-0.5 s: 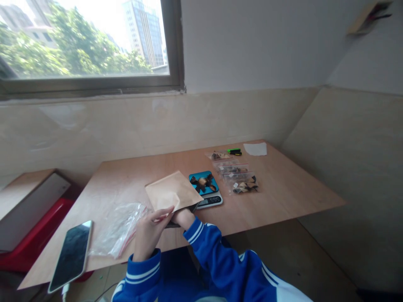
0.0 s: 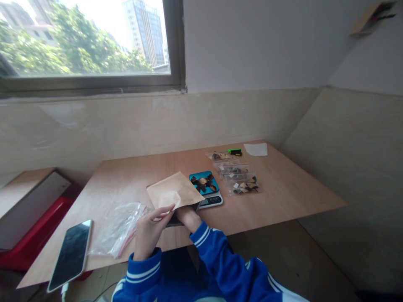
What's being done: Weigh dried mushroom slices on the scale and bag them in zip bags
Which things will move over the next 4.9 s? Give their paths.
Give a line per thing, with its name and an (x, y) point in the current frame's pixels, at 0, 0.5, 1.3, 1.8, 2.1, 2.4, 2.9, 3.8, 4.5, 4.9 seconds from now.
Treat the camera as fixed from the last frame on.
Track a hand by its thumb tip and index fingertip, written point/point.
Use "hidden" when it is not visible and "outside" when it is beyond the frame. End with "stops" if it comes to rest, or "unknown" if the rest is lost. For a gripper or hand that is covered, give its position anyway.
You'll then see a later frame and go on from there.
brown kraft paper pouch: (174, 194) (172, 192) (172, 192) (172, 191) (171, 189) (167, 185) (165, 182) stops
clear zip bag with red seal: hidden hidden hidden hidden hidden hidden hidden (125, 221) (132, 218) (174, 193)
left hand: (173, 212)/(173, 208) (168, 209)/(168, 204) (167, 209)/(166, 204) (166, 207)/(166, 202) (165, 206)/(164, 201) (161, 205)/(162, 202) (157, 205)/(158, 201) (136, 225)/(133, 216) (129, 215)/(128, 215) (180, 206)/(179, 203)
right hand: (170, 201)/(161, 198) (178, 211)/(169, 210) (182, 210)/(171, 210) (183, 207)/(175, 209) (189, 203)/(186, 201) (209, 177)/(208, 176) (202, 173)/(199, 173) (231, 188)/(223, 189) (204, 199)/(196, 204) (181, 202)/(178, 195)

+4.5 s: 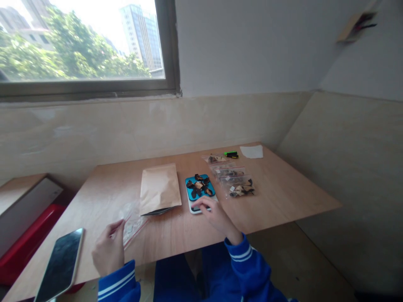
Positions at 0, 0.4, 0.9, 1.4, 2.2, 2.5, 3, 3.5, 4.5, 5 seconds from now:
clear zip bag with red seal: (125, 226) (169, 199) (169, 205) (151, 208) (170, 206) (176, 209) (176, 206) (175, 206) (181, 207) (181, 208)
left hand: (122, 223)/(121, 223) (174, 213)/(173, 209) (180, 212)/(176, 214) (166, 213)/(162, 218) (183, 211)/(182, 208) (177, 212)/(175, 215) (176, 215)/(177, 221) (173, 206)/(171, 194) (178, 202)/(176, 208) (177, 203)/(174, 209)
right hand: (199, 205)/(191, 210) (175, 209)/(173, 201) (181, 206)/(179, 205) (167, 214)/(170, 206) (184, 204)/(183, 205) (190, 200)/(192, 202) (204, 193)/(201, 192) (207, 191)/(205, 188) (198, 187)/(193, 186) (201, 184)/(200, 180)

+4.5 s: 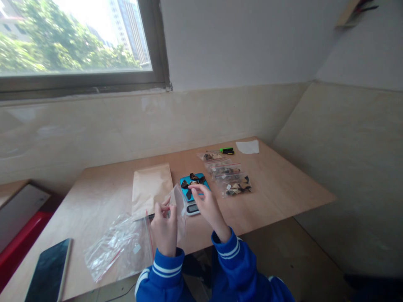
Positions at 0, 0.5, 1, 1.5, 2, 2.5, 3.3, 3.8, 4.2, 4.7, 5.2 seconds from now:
dried mushroom slices: (192, 183) (192, 183) (192, 183) (192, 183) (192, 183) (192, 183) (187, 187) (186, 190) (184, 190) (186, 190) (192, 195)
right hand: (192, 188)/(187, 188) (196, 184)/(195, 179) (205, 185)/(201, 182) (181, 202)/(174, 196) (190, 185)/(181, 180) (194, 181)/(189, 181) (185, 186)/(180, 180) (187, 182)/(180, 182) (187, 190)/(179, 187) (185, 184)/(181, 180) (187, 192)/(182, 187)

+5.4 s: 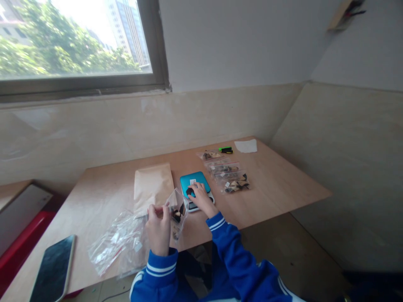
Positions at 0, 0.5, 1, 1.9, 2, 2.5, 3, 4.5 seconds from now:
clear zip bag with red seal: (176, 213) (175, 214) (178, 217) (193, 206) (194, 206) (186, 206) (183, 211) (186, 214)
dried mushroom slices: (191, 192) (193, 191) (179, 217) (193, 215) (194, 215) (184, 214) (180, 221) (188, 220)
left hand: (167, 205)/(164, 212) (165, 206)/(161, 213) (166, 206)/(162, 214) (170, 210)/(179, 205) (178, 212)/(177, 207) (163, 209)/(162, 209) (157, 209)/(159, 210) (183, 210)/(181, 209)
right hand: (189, 194)/(186, 189) (191, 191)/(190, 189) (179, 203)/(176, 197) (211, 182)/(209, 185) (214, 181)/(211, 184) (209, 186)/(208, 190) (207, 188)/(205, 192) (189, 202)/(188, 211)

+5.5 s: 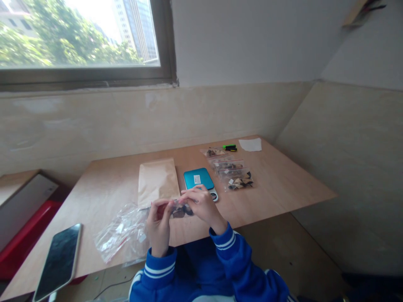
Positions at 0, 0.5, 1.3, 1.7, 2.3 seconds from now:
clear zip bag with red seal: (181, 207) (184, 205) (207, 189) (202, 192) (193, 192)
dried mushroom slices: (181, 211) (184, 208) (207, 192) (203, 195) (193, 195)
left hand: (172, 202)/(170, 203) (174, 198)/(173, 199) (189, 183)/(190, 184) (180, 186)/(182, 187) (166, 188)/(171, 189)
right hand: (182, 197)/(179, 203) (187, 195)/(185, 200) (218, 182)/(215, 185) (219, 185)/(213, 187) (200, 203)/(198, 194)

